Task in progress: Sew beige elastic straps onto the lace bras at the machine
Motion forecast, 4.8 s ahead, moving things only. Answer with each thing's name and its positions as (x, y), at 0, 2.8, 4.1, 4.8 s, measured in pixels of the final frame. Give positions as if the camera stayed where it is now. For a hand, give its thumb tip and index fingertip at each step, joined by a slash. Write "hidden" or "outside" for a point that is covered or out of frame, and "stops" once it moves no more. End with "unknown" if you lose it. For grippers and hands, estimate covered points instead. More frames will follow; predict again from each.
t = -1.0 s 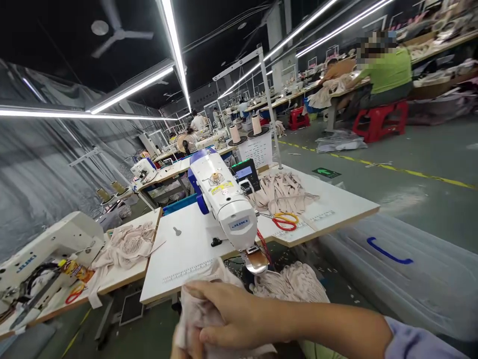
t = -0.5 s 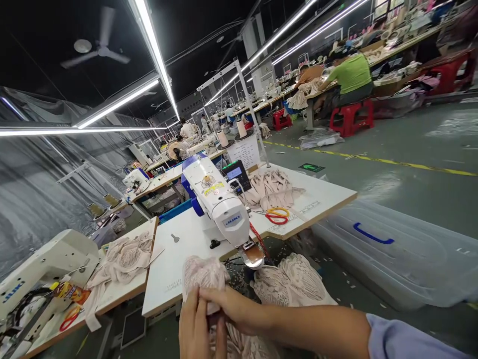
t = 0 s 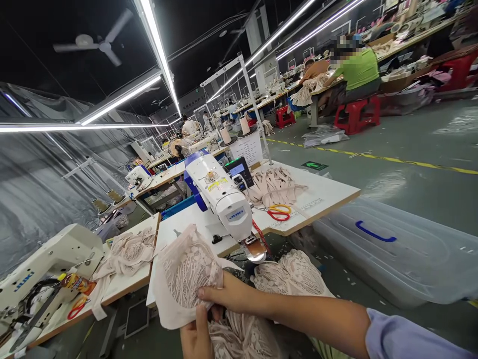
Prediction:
beige lace bra half with side band: (187, 277) (197, 238) stops
beige lace bra: (291, 276) (291, 276) (330, 304) (308, 291)
left hand: (192, 303)/(194, 284) (222, 326)/(218, 339) (280, 271)/(284, 285) (280, 262)/(283, 259)
right hand: (196, 292)/(200, 305) (319, 345)/(315, 350) (281, 217)/(284, 220) (271, 209)/(275, 214)

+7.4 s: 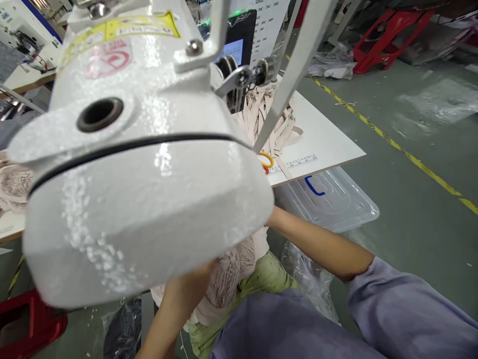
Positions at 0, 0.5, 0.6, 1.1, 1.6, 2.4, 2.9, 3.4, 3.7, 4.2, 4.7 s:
beige lace bra: (233, 269) (233, 264) (234, 264) (237, 254) (235, 253) (236, 253) (230, 256) (233, 255) (231, 253) stops
left hand: (217, 239)/(223, 231) (215, 238)/(222, 230) (215, 240)/(222, 231) (215, 243)/(220, 231) (205, 242)/(209, 233) (208, 244)/(209, 229) (204, 240)/(208, 225) (203, 239)/(206, 224) (198, 240)/(199, 227) (189, 240)/(189, 231) (195, 236)/(198, 234)

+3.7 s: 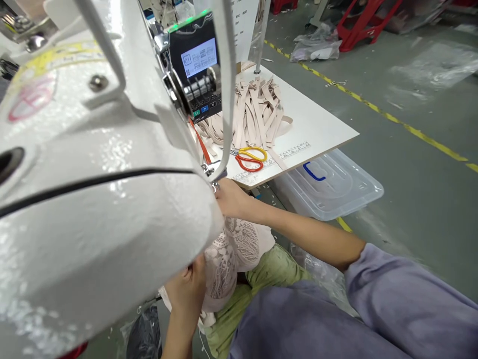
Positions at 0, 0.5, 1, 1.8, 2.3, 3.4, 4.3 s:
beige lace bra: (231, 256) (228, 256) (229, 255) (288, 274) (251, 262) (252, 315) (267, 320)
beige elastic strap: hidden hidden hidden (243, 229) (300, 201) (241, 288) (234, 291)
left hand: (196, 246)/(197, 233) (188, 248)/(187, 238) (193, 243)/(196, 240) (262, 281)/(265, 283) unknown
right hand: (202, 199)/(198, 197) (201, 198)/(197, 196) (201, 196)/(197, 195) (233, 207)/(233, 206) (351, 142)/(356, 152) (241, 284)/(244, 285) (246, 310)/(254, 308)

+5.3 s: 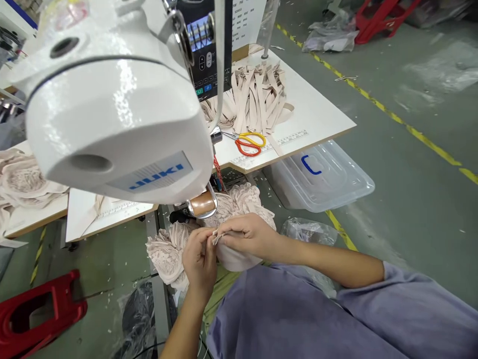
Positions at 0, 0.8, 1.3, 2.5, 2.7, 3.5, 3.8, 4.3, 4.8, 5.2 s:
beige lace bra: (238, 256) (236, 250) (233, 248) (218, 225) (222, 226) (233, 212) (233, 211) (226, 215) (239, 239) (206, 269)
beige elastic strap: (223, 235) (234, 223) (228, 221) (209, 206) (210, 203) hidden hidden hidden (223, 208) (183, 240)
left hand: (212, 236)/(218, 233) (218, 234)/(221, 229) (212, 226)/(215, 230) (184, 219)/(202, 207) (192, 221)/(203, 205) (197, 218)/(200, 200) (198, 217)/(201, 200) (193, 219)/(193, 206) (211, 241)/(214, 239) (176, 252)/(171, 265)
right hand: (222, 238)/(217, 241) (230, 231)/(228, 238) (220, 221)/(218, 224) (214, 208)/(208, 198) (219, 208)/(213, 189) (211, 189)/(197, 184) (210, 189)/(197, 183) (212, 193)/(200, 179) (224, 241)/(231, 248) (182, 241)/(182, 241)

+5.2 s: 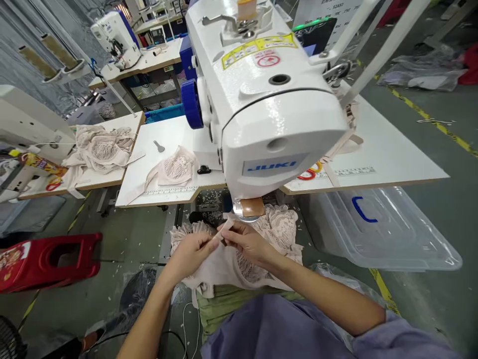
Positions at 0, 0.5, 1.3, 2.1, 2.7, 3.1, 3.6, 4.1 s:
beige lace bra: (240, 264) (255, 258) (272, 250) (264, 256) (260, 256) (257, 254) (254, 256) (268, 251)
beige elastic strap: (223, 230) (239, 235) hidden hidden hidden hidden hidden hidden
red and yellow scissors: (310, 172) (310, 172) (310, 172) (290, 210) (272, 246) (276, 250) (269, 251) (305, 178)
left hand: (216, 238)/(208, 249) (231, 232)/(234, 234) (242, 226)/(244, 238) (236, 227)/(241, 234) (240, 229)/(247, 236) (240, 223)/(240, 235) (238, 225)/(239, 236) (233, 225)/(235, 223)
right hand: (223, 231)/(219, 232) (241, 247)/(237, 238) (247, 235)/(242, 234) unknown

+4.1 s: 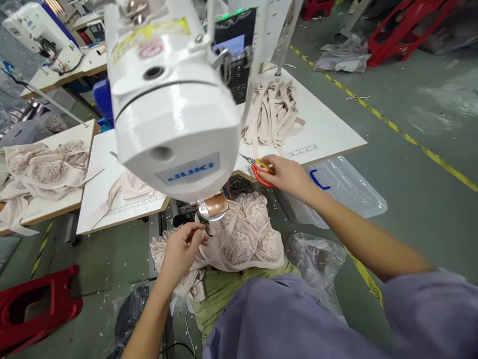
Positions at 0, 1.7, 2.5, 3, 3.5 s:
beige lace bra: (238, 247) (240, 213) (229, 221) stops
left hand: (201, 231)/(204, 226) (213, 213)/(214, 204) (204, 219)/(207, 213) stops

